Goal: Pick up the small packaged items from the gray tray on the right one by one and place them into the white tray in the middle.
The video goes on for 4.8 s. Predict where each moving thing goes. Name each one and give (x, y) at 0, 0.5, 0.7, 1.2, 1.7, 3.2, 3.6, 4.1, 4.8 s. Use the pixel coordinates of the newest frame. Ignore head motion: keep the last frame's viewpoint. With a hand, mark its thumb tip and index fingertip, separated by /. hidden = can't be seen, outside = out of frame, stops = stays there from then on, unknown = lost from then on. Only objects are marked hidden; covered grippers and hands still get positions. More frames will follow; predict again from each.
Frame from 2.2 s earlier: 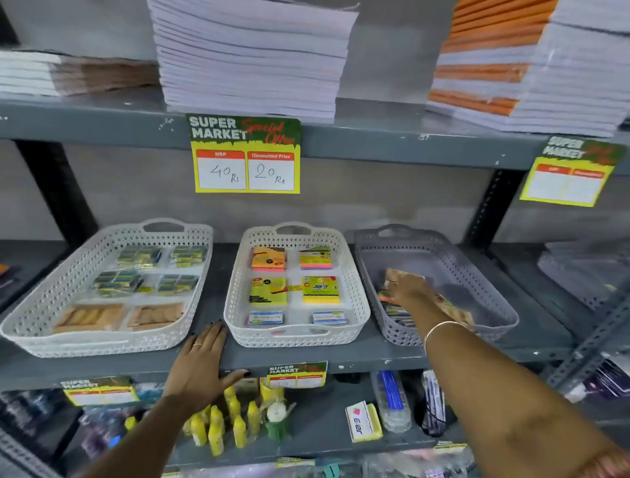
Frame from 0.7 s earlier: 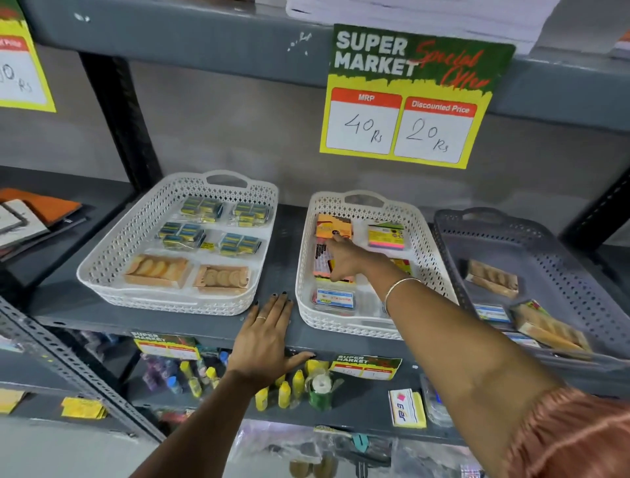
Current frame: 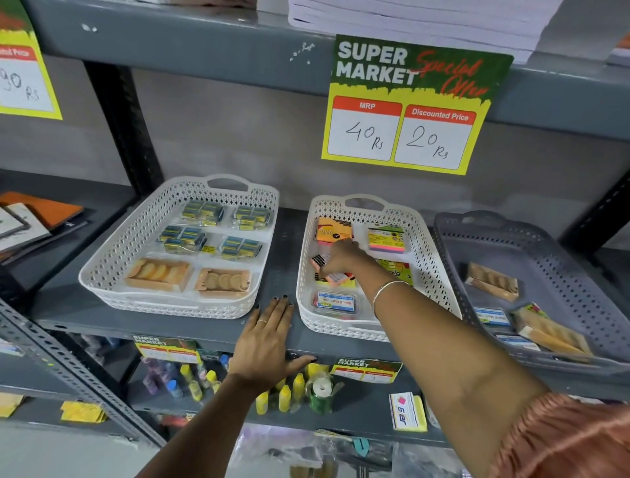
clear pin box with blue label: (492, 317) (492, 317) (492, 317) (496, 322) (447, 232) (336, 292) stops
clear pin box with blue label: (518, 342) (518, 342) (518, 342) hidden hidden (498, 330) (507, 321) (407, 303) (411, 307)
right hand: (319, 274)/(334, 254) (333, 280)/(323, 241) (336, 268)/(336, 228) (484, 319)/(480, 294) (428, 241)/(429, 238) (510, 330)/(501, 319) (488, 313)/(485, 288) (398, 306)/(393, 280) (491, 282)/(487, 268)

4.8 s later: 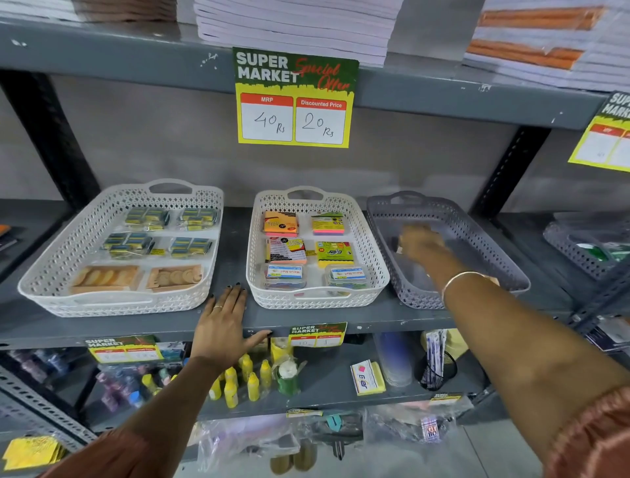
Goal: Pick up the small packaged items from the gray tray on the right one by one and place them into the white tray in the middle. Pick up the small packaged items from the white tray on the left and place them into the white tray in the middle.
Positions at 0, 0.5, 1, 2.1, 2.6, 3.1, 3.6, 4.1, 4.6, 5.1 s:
tan wooden piece pack: (475, 279) (472, 278) (286, 190) (175, 266) stops
green and blue clip pack: hidden hidden hidden (441, 280) (439, 280) (438, 280) (393, 217) (176, 194) (179, 241) (193, 243)
left hand: (269, 322)/(238, 301) (270, 322)/(238, 301) (222, 317)/(197, 279) (147, 299)/(105, 265) (296, 292)/(267, 256) (297, 293)/(265, 262) (278, 288)/(249, 253) (103, 307)/(65, 270) (106, 313)/(68, 278) (118, 300)/(76, 261)
right hand: (411, 245)/(408, 235) (449, 272)/(454, 265) (274, 192)/(295, 168) (198, 229)/(209, 211) (400, 239)/(412, 230) (435, 285)/(446, 267) (386, 226)/(406, 208) (178, 209)/(188, 186) (173, 254)/(182, 239) (214, 209)/(219, 196)

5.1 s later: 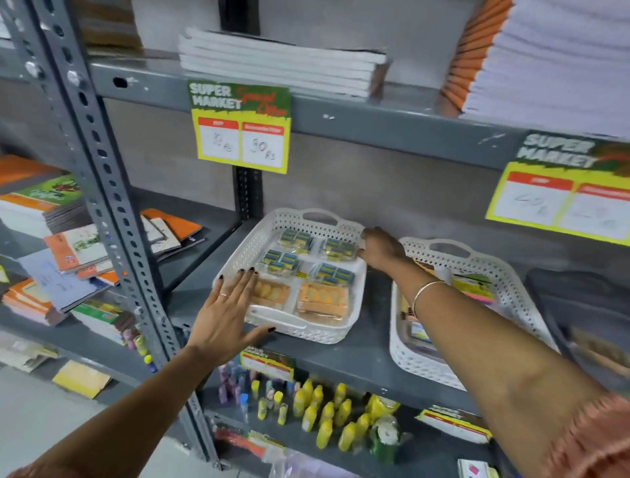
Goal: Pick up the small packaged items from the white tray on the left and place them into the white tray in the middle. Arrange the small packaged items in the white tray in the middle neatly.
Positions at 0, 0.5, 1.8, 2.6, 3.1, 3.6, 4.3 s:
tan wooden piece pack: (600, 352) (600, 352) (600, 352) (600, 352) (591, 348) (594, 348) (531, 249)
green sticky note pack: hidden hidden (569, 295) (475, 321) (484, 323) stops
left hand: (282, 320)/(255, 274) (442, 383)/(417, 324) (446, 381)/(413, 328) (443, 379)/(415, 328) (443, 379)/(418, 326) (445, 378)/(417, 329) (395, 339)/(371, 280)
right hand: (365, 249)/(369, 236) (563, 324)/(570, 317) (544, 294)/(595, 293) (474, 311)/(498, 306) (587, 357)/(596, 342) (583, 342)/(592, 338) (510, 249)/(529, 254)

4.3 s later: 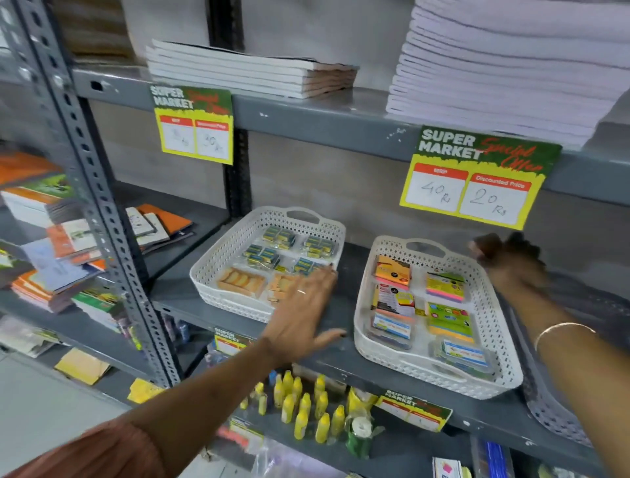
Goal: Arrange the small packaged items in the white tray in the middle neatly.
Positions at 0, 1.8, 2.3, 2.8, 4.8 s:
tan wooden piece pack: (492, 247) (244, 276) stops
left hand: (348, 325)/(331, 270) (241, 292)/(260, 262) unknown
right hand: (471, 247)/(492, 253) (276, 297)/(292, 276) (312, 276)/(310, 262) (324, 253)/(334, 226) (441, 334)/(441, 293)

